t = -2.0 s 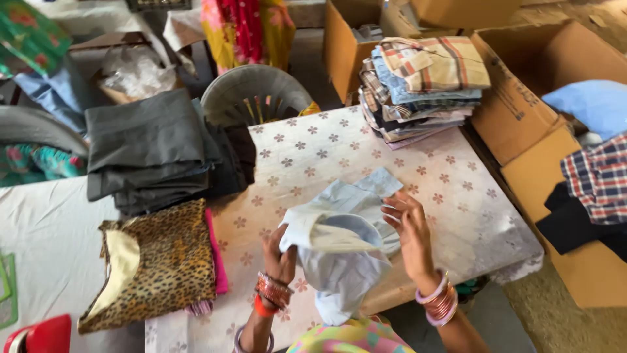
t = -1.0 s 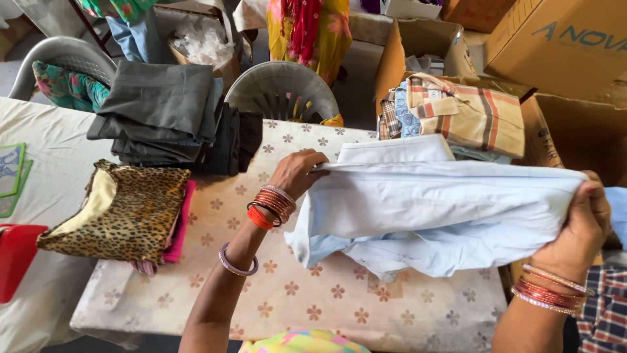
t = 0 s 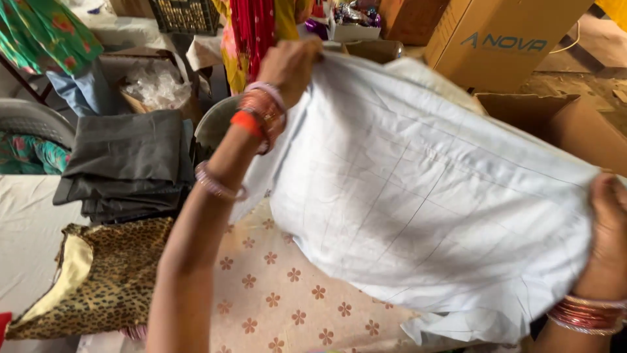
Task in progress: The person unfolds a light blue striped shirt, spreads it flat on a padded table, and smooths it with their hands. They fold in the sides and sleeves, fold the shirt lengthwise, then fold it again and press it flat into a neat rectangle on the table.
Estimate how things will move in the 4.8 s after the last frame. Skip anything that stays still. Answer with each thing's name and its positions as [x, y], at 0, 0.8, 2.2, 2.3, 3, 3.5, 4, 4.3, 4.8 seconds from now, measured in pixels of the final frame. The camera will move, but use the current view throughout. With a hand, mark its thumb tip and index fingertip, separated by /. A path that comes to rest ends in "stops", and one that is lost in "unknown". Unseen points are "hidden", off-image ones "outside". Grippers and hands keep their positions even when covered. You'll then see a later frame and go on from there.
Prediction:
light blue striped shirt: [431, 201] [426, 179] [301, 263] [301, 261] [294, 250] [300, 252] [298, 263] [300, 270] [303, 269]
left hand: [304, 50]/[313, 53] [342, 68]/[345, 56] outside/[251, 323] outside/[247, 334] outside [221, 350]/[219, 332] outside outside [241, 301]/[238, 293]

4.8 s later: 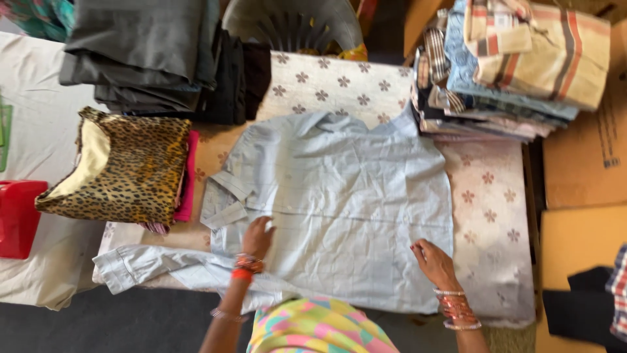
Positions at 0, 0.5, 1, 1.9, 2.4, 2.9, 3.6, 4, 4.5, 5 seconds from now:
light blue striped shirt: [338, 211] [334, 202] [334, 195] [333, 209] [338, 205] [338, 211] [327, 209] [334, 205] [332, 209] [329, 215]
left hand: [272, 230]/[269, 222] [296, 212]/[282, 195] [298, 209]/[284, 193] [291, 212]/[279, 194] [277, 200]/[269, 189] [241, 149]/[243, 145] [285, 161]/[270, 143] [275, 143]/[262, 130] [274, 147]/[260, 131] [293, 181]/[271, 162]
right hand: [413, 248]/[416, 249] [360, 121]/[362, 113] [319, 68]/[320, 62] [430, 162]/[445, 150] [375, 168]/[388, 152] [381, 161]/[394, 147] [358, 162]/[374, 145] [388, 159]/[403, 140] [414, 155]/[426, 138] [327, 205]/[331, 181]

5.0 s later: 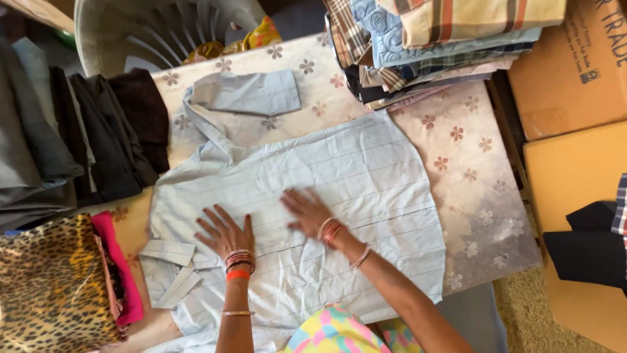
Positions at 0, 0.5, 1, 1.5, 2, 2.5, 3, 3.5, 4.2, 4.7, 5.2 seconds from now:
light blue striped shirt: [299, 230] [308, 227] [317, 218] [305, 221] [301, 223] [299, 220] [293, 231] [304, 230] [307, 228] [322, 229] [324, 221]
left hand: [244, 211]/[210, 201] [209, 205]/[173, 201] [255, 213]/[233, 199] [230, 324]/[219, 318] [197, 310]/[182, 314] [188, 303]/[182, 311] [264, 287]/[244, 275] [225, 304]/[191, 293] [291, 276]/[271, 250] [263, 276]/[225, 257] [224, 298]/[194, 291]
right hand: [292, 224]/[287, 196] [420, 176]/[433, 151] [412, 175]/[426, 151] [347, 257]/[352, 230] [403, 239]/[421, 216] [401, 234]/[419, 213] [321, 274]/[325, 250] [428, 269]/[448, 251] [330, 272]/[329, 242] [435, 219]/[453, 199] [383, 262]/[394, 234]

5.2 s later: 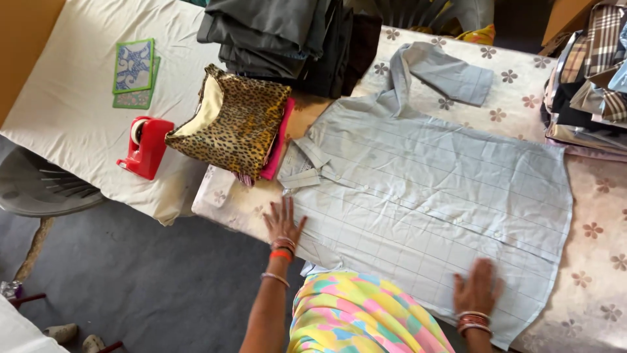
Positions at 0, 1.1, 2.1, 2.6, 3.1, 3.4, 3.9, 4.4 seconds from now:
light blue striped shirt: [423, 206] [403, 203] [404, 206] [414, 207] [408, 209] [405, 205] [410, 211] [401, 208]
left hand: [307, 216]/[291, 197] [300, 223]/[283, 201] [319, 200]/[299, 182] [343, 232]/[332, 207] [299, 222]/[283, 203] [339, 224]/[329, 200] [320, 207]/[305, 188] [343, 186]/[335, 178]
right hand: [455, 273]/[480, 256] [504, 299]/[540, 299] [514, 261]/[547, 254] [447, 258]/[475, 246] [500, 300]/[536, 297] [428, 259]/[456, 245] [474, 260]/[507, 250] [448, 213]/[481, 205]

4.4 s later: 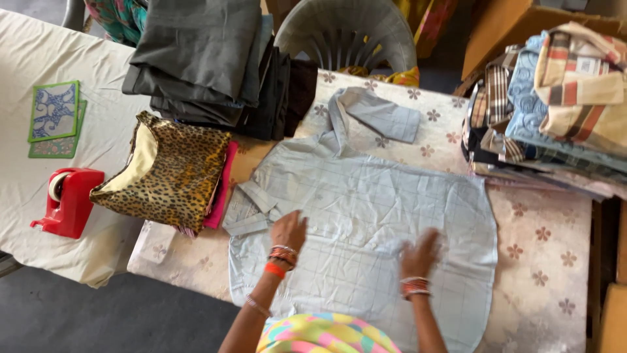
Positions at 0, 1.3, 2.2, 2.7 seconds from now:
light blue striped shirt: [362, 240] [360, 236] [347, 238] [348, 231]
left hand: [306, 221]/[298, 213] [352, 215]/[352, 187] [312, 184]/[298, 165] [300, 168]/[269, 153]
right hand: [407, 243]/[435, 234] [350, 215]/[359, 191] [456, 196]/[473, 179] [461, 193]/[478, 180]

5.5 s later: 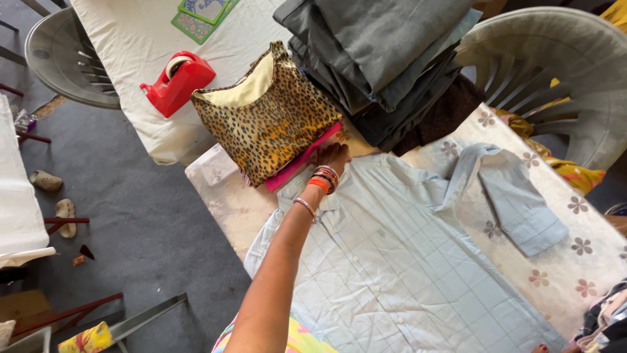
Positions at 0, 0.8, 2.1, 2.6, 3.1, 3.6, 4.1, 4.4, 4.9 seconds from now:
light blue striped shirt: [382, 279] [383, 286] [396, 283] [394, 284] [395, 288] [397, 291] [399, 293] [371, 318] hidden
left hand: [348, 160]/[344, 156] [268, 234]/[255, 218] [327, 200]/[317, 181] [323, 197]/[314, 183] [324, 201]/[316, 189] [327, 202]/[318, 192] [328, 199]/[316, 189] [296, 196]/[294, 187] unknown

